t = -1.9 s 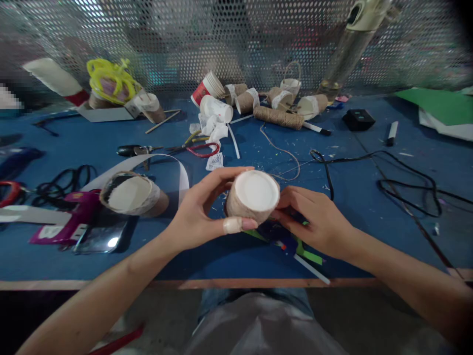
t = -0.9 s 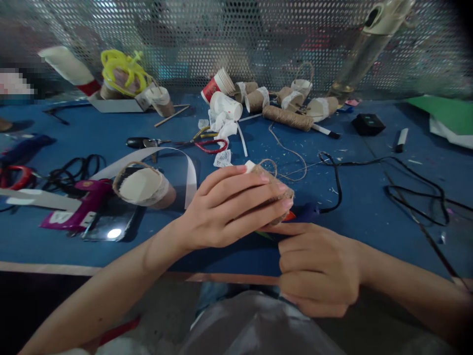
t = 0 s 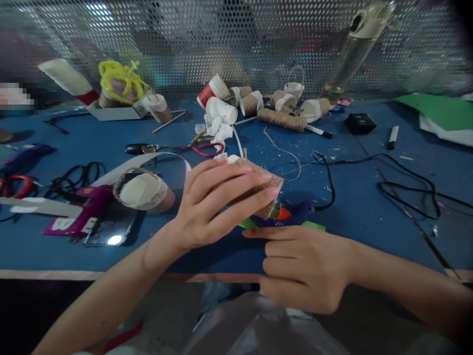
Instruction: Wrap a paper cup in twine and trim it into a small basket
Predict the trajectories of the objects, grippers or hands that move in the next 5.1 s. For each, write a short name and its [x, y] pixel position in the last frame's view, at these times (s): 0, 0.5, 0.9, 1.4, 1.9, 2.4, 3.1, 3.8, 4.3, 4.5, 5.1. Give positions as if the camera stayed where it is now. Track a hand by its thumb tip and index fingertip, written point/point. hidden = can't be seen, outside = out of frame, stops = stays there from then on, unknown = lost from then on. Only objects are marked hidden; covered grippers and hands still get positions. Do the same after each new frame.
twine-wrapped paper cup: [259, 188] [240, 174] [235, 166] [223, 156] [230, 174] [233, 177] [234, 176] [231, 178] [232, 178] [238, 180] [232, 179]
blue hot glue gun: [294, 214] [294, 214] [275, 229] [289, 221] [323, 205] [316, 226] [314, 233] [321, 226] [327, 227] [327, 234] [331, 222]
left hand: [255, 205]/[274, 203] [252, 202]/[246, 151] [246, 196]/[231, 140] [204, 149]/[216, 128] [219, 158]/[238, 154] [226, 169]/[235, 147] [230, 180]/[233, 145] [216, 167]/[237, 148] [216, 165]/[239, 151] [222, 168]/[243, 153] [214, 160]/[237, 149]
right hand: [266, 290]/[274, 290] [301, 225]/[280, 216] [302, 231]/[285, 223] [318, 222]/[294, 213] [304, 215]/[314, 214] [299, 221]/[311, 226] [307, 213]/[317, 228] [309, 217]/[321, 223] [306, 220]/[323, 228] [307, 216]/[319, 230] [316, 210]/[324, 223]

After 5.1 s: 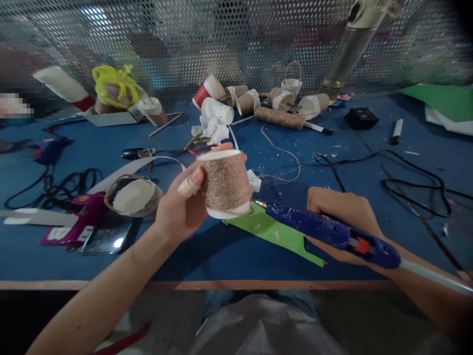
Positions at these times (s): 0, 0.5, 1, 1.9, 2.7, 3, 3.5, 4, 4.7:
twine-wrapped paper cup: [225, 184] [225, 185] [224, 185] [237, 185] [249, 196] [252, 199] [257, 204] [247, 189] [239, 193]
blue hot glue gun: [329, 232] [330, 232] [333, 202] [343, 192] [319, 183] [321, 182] [317, 185] [321, 183] [322, 188]
strand of jute twine: [282, 178] [282, 178] [282, 178] [278, 204] [281, 202] [282, 202] [283, 202] [283, 200] [279, 201]
left hand: [203, 165]/[230, 152] [200, 164]/[236, 152] [199, 165]/[229, 150] [233, 186]/[232, 155] [239, 196]/[241, 165] [242, 201]/[243, 168] [244, 220]/[245, 173] [230, 179]/[236, 153] [235, 178]/[245, 170]
right hand: [316, 213]/[324, 228] [304, 228]/[324, 230] [296, 206]/[310, 209] [288, 207]/[303, 204] [285, 198]/[300, 199] [285, 198]/[301, 197] [282, 204]/[299, 199] [284, 199]/[297, 196] [283, 205]/[296, 201]

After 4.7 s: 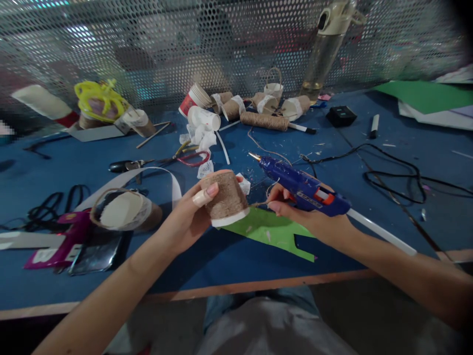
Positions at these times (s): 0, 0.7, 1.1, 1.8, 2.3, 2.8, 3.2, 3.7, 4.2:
twine-wrapped paper cup: [225, 198] [229, 195] [235, 201] [237, 202] [211, 182] [208, 184] [212, 184] stops
blue hot glue gun: [302, 186] [301, 190] [301, 188] [301, 193] [308, 219] [300, 230] [297, 238] [302, 228] [301, 231]
strand of jute twine: [263, 203] [264, 208] [267, 207] [267, 204] [257, 188] stops
left hand: [219, 184]/[231, 175] [216, 189]/[226, 172] [222, 199]/[229, 175] [230, 205]/[234, 175] [190, 172]/[211, 162] [191, 182]/[202, 158] [200, 187]/[206, 161] [192, 182]/[205, 163] [187, 176]/[207, 160]
right hand: [268, 206]/[281, 201] [267, 210]/[281, 204] [270, 209]/[285, 203] [268, 209]/[280, 204] [274, 231]/[288, 224] [278, 230]/[295, 230] [287, 223]/[299, 230] [292, 212]/[302, 223] [291, 213]/[304, 226]

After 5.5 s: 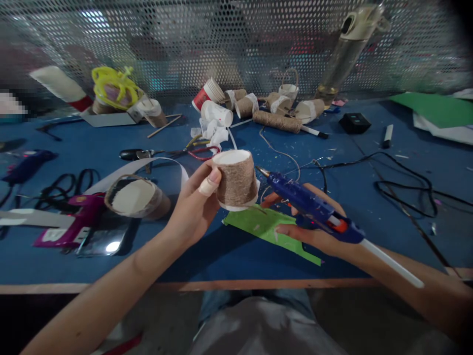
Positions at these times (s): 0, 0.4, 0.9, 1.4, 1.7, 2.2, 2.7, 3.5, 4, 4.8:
twine-wrapped paper cup: [236, 179] [236, 181] [239, 183] [244, 187] [249, 191] [256, 197] [258, 198] [256, 193] [249, 188] [229, 173]
blue hot glue gun: [310, 206] [319, 199] [327, 190] [316, 182] [313, 183] [313, 181] [311, 183] [308, 181] [306, 183] [319, 206]
strand of jute twine: [262, 200] [269, 207] [275, 201] [275, 201] [276, 203] [280, 202] [281, 203] [277, 201] [275, 202] [266, 185]
left hand: [219, 170]/[229, 166] [223, 172]/[228, 167] [228, 177]/[233, 165] [232, 183]/[236, 169] [236, 190]/[240, 172] [240, 200]/[246, 176] [248, 201]/[255, 176] [241, 184]/[250, 171] [250, 192]/[250, 172] [216, 171]/[228, 160]
right hand: [275, 231]/[286, 215] [278, 215]/[288, 208] [284, 202]/[299, 205] [282, 200]/[295, 202] [282, 201]/[294, 202] [280, 200]/[291, 205] [279, 200]/[286, 205] [279, 199]/[284, 198] [279, 199]/[285, 197] [283, 214]/[293, 211]

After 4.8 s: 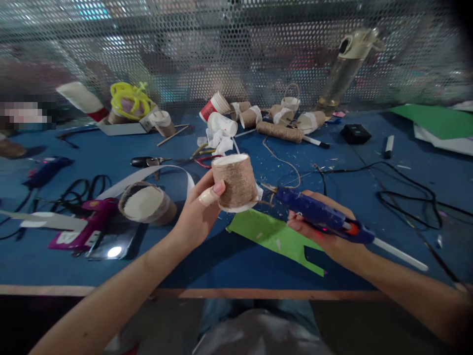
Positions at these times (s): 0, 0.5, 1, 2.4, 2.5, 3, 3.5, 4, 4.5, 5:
twine-wrapped paper cup: [235, 182] [236, 185] [237, 183] [238, 185] [243, 187] [234, 180] [235, 180] [243, 187] [250, 195] [241, 184]
blue hot glue gun: [321, 216] [316, 227] [314, 232] [326, 217] [313, 215] [309, 196] [317, 194] [306, 185] stops
left hand: [224, 181]/[234, 171] [227, 187]/[232, 165] [230, 190]/[230, 164] [231, 180]/[238, 172] [234, 183]/[239, 172] [225, 177]/[228, 164] [226, 179]/[228, 164] [231, 188]/[235, 170] [238, 197]/[244, 177] [228, 175]/[238, 166]
right hand: [286, 223]/[296, 220] [295, 232]/[305, 233] [294, 233]/[312, 234] [285, 224]/[303, 219] [277, 226]/[286, 208] [276, 203]/[283, 201] [280, 205]/[289, 210] [279, 197]/[285, 202] [273, 199]/[283, 205] [276, 199]/[279, 201]

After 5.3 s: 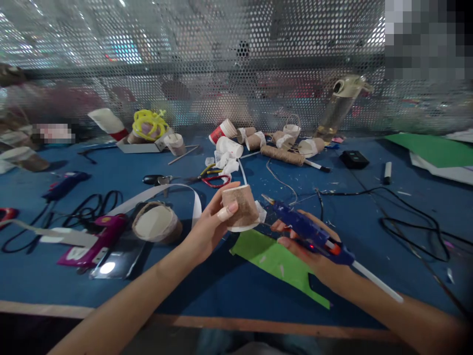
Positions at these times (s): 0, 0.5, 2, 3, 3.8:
blue hot glue gun: [310, 233] [310, 251] [305, 255] [309, 247] [315, 227]
strand of jute twine: [268, 225] [276, 209] [276, 209] [276, 209] [271, 233]
right hand: [280, 241]/[287, 233] [289, 246]/[305, 254] [293, 251]/[307, 253] [297, 248]/[312, 252] [281, 242]/[298, 235]

